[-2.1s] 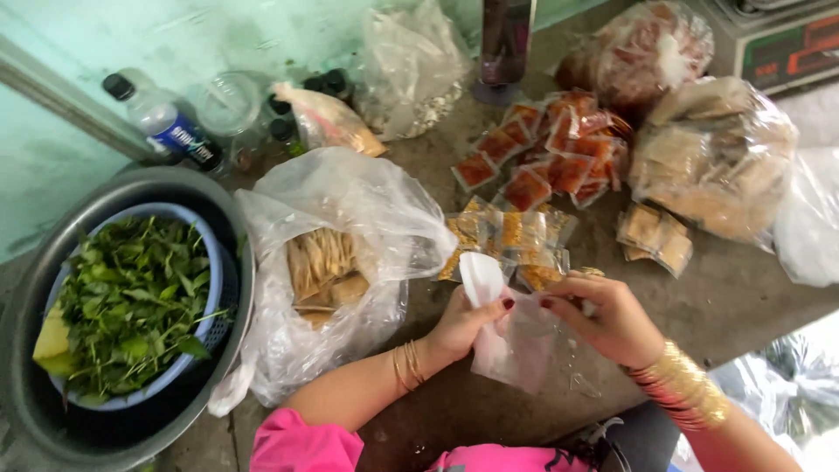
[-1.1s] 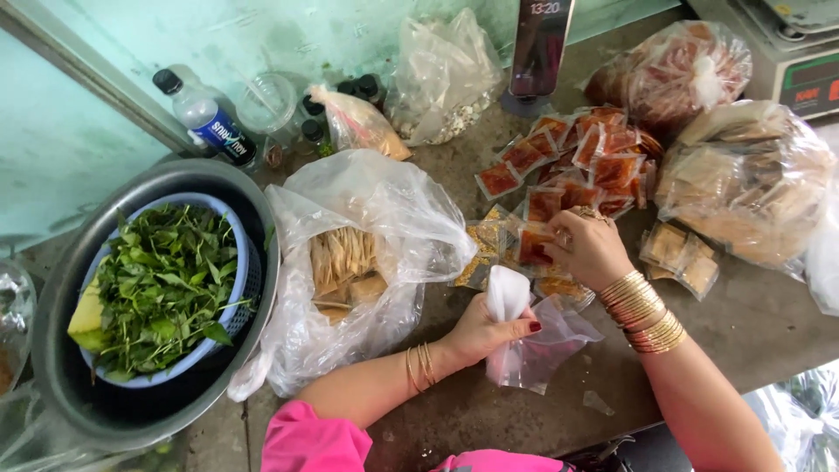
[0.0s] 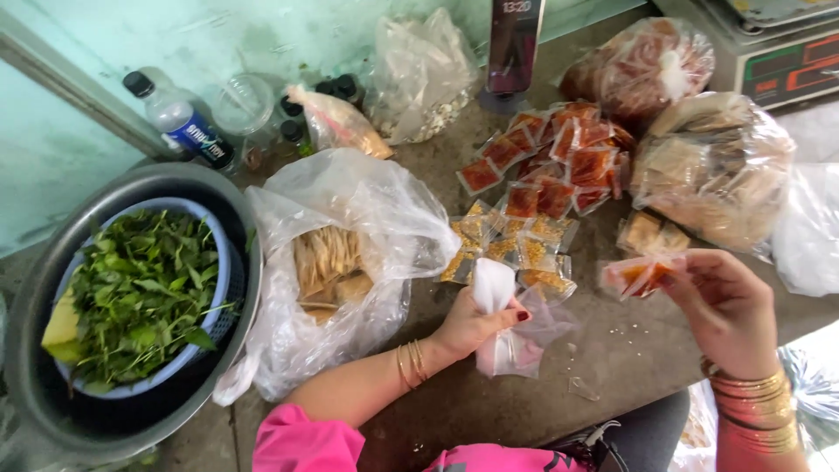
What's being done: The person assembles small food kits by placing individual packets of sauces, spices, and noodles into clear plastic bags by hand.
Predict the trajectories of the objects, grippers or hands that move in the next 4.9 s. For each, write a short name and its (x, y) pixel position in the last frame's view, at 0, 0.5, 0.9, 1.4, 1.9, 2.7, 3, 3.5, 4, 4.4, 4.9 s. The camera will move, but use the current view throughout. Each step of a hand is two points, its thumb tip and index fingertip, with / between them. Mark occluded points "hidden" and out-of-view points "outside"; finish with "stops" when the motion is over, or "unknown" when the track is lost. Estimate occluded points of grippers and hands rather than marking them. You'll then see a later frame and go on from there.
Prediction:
small clear plastic bag: (540, 328) (534, 332) (533, 340) (528, 343) (524, 344) (521, 347) (517, 349) (541, 318) (542, 313) (534, 311) (544, 302)
red sauce packets: (645, 277) (578, 291) (556, 289) (545, 282) (557, 283) (536, 319) (532, 327) (556, 300) (548, 306) (530, 311) (540, 304)
tan spice packet: (624, 274) (560, 286) (539, 284) (527, 340) (517, 358) (511, 361) (508, 360) (528, 328) (531, 327) (529, 331) hidden
left hand: (525, 315)/(520, 316) (519, 313)/(519, 314) (517, 317)/(521, 311) (516, 317)/(497, 317) (516, 316)/(499, 324) (517, 324)/(510, 324) (514, 322)/(524, 308) (519, 330)/(521, 318) (517, 328)/(518, 322) (515, 319)/(517, 312) (518, 316)/(514, 304)
right hand: (664, 279)/(672, 265) (600, 294)/(600, 277) (578, 292)/(578, 282) (568, 287)/(564, 280) (586, 291)/(572, 281) (544, 318)/(533, 297) (547, 320)/(531, 315) (580, 285)/(577, 266) (570, 286)/(561, 281) (561, 300)/(560, 296) (577, 313)/(562, 303)

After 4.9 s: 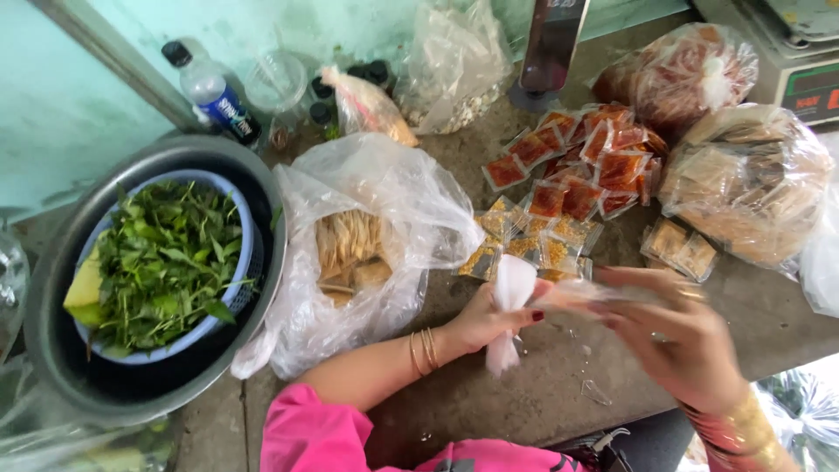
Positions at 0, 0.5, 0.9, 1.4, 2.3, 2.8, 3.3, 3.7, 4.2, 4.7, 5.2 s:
small clear plastic bag: (574, 299) (796, 401) outside hidden hidden hidden hidden hidden hidden hidden hidden
red sauce packets: (577, 299) (789, 404) outside hidden hidden hidden hidden hidden hidden hidden hidden
red sauce packets: hidden hidden hidden hidden (550, 212) (557, 246) (666, 240) (708, 255) (706, 254) (677, 265) (640, 278)
tan spice packet: hidden hidden hidden hidden (694, 258) (694, 258) (700, 261) (705, 263) (710, 266) (705, 255) (622, 310)
left hand: (540, 312)/(537, 300) (509, 287)/(532, 276) (535, 307)/(538, 282) (540, 318)/(540, 295) (551, 319)/(545, 315) (550, 317)/(547, 315) (540, 315)/(545, 310) (544, 313)/(545, 313) (546, 313)/(546, 313) (545, 313)/(549, 311) (549, 319)/(548, 319)
right hand: (608, 312)/(593, 302) outside outside (837, 455)/(824, 453) (549, 217)/(542, 199) (556, 279)/(547, 243) (698, 245)/(688, 231) (696, 280)/(705, 254) (694, 276)/(705, 243) (710, 271)/(711, 242) (653, 302)/(652, 264)

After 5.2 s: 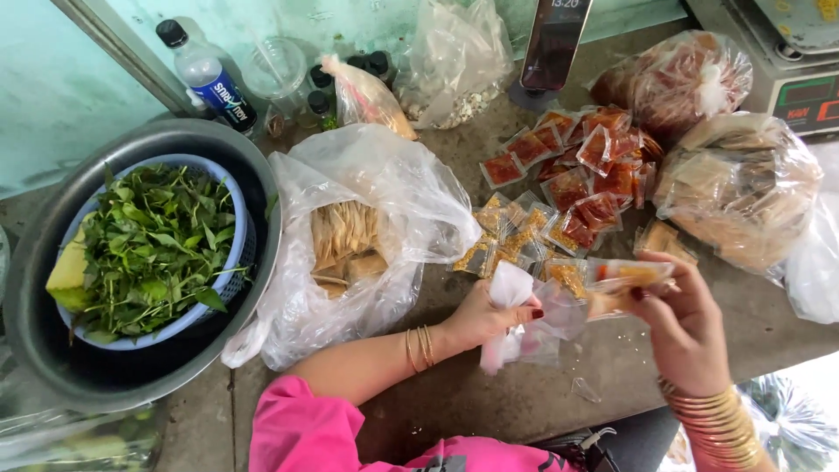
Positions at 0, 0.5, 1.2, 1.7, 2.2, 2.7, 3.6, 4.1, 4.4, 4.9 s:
small clear plastic bag: (551, 321) (549, 324) (545, 352) (537, 354) (539, 347) (534, 344) (537, 356) (532, 349) (550, 342) (804, 451)
red sauce packets: (629, 273) (630, 266) (571, 297) (580, 307) (590, 302) (581, 308) (557, 307) (541, 323) (552, 337) (791, 453)
tan spice packet: (611, 302) (604, 281) (562, 314) (581, 313) (589, 307) (584, 314) (562, 309) (544, 326) (552, 338) (802, 447)
left hand: (540, 312)/(539, 312) (539, 312)/(522, 323) (542, 327)/(538, 324) (540, 320)/(543, 316) (537, 322)/(542, 315) (539, 319)/(537, 317) (534, 328)/(540, 314) (531, 314)/(541, 295) (529, 306)/(544, 299) (507, 295)/(531, 284)
right hand: (641, 296)/(641, 259) (640, 288)/(646, 264) (592, 306)/(587, 282) (589, 310)/(587, 291) (603, 304)/(600, 289) (591, 308)/(587, 293) (559, 314)/(562, 283) (558, 320)/(549, 304) (577, 321)/(574, 316) outside

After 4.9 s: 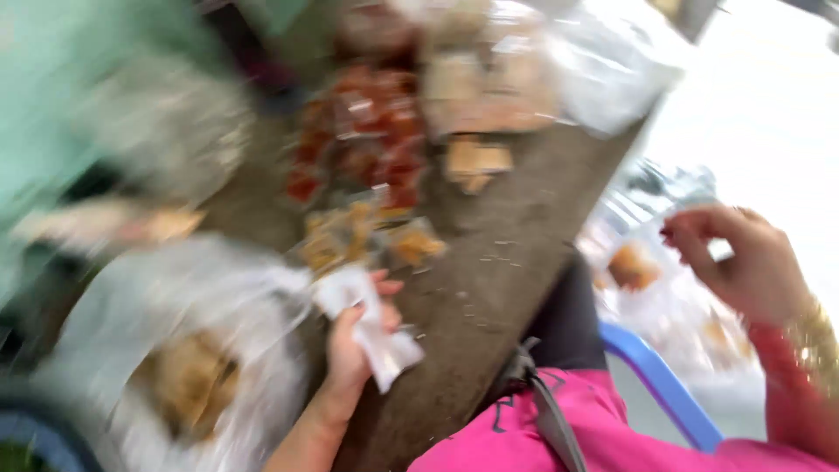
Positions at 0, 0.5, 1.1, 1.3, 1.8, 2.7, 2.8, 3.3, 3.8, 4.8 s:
small clear plastic bag: hidden hidden hidden (413, 335) (409, 327) (417, 320) (417, 320) (418, 318) (411, 314) (402, 325)
orange-red sauce packets: hidden hidden hidden hidden (401, 182) (426, 255) (439, 215) (477, 164) (451, 169) (393, 270)
tan spice packet: hidden hidden (479, 164) (479, 164) (479, 164) (479, 164) (476, 165) (465, 167) (450, 187) (404, 270)
left hand: (362, 308)/(381, 276) (390, 314)/(381, 285) (407, 315)/(389, 286) (398, 318)/(389, 304) (396, 317)/(391, 320) (397, 313)/(396, 319) (394, 315)/(395, 315) (389, 310)/(392, 310) (395, 311)/(391, 302) (385, 318)/(389, 304)
right hand: (678, 234)/(670, 237) (774, 311)/(767, 312) (403, 312)/(386, 281) (409, 285)/(409, 288) (403, 182)/(395, 176) (429, 258)/(423, 245) (445, 222)/(444, 209) (482, 180)/(478, 151) (475, 176)/(472, 170) (421, 254)/(416, 251)

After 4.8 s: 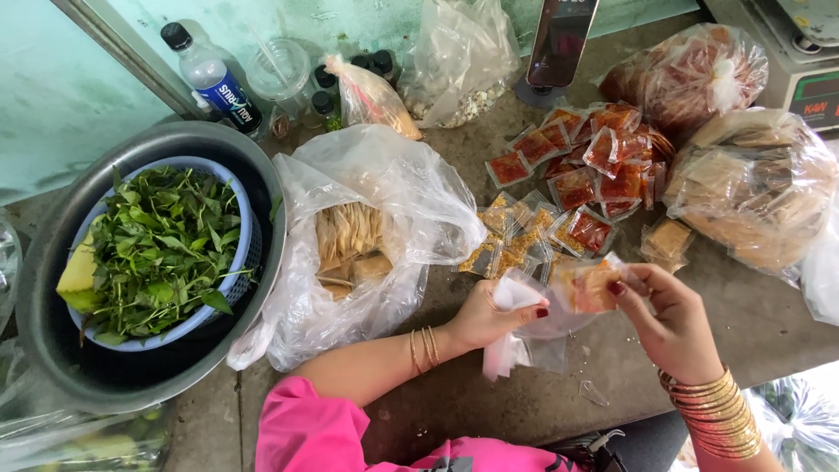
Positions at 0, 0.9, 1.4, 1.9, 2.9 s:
orange-red sauce packets: (577, 282) (595, 275) (571, 289) (566, 309) (544, 326)
tan spice packet: (595, 288) (615, 280) (592, 292) (587, 291) (564, 305)
left hand: (542, 312)/(546, 304) (538, 311)/(542, 308) (540, 312)/(527, 321) (536, 307)/(538, 295) (538, 308)/(542, 299)
right hand: (618, 288)/(611, 283) (642, 282)/(635, 274) (612, 291)/(604, 285) (608, 290)/(598, 283) (584, 302)/(576, 289)

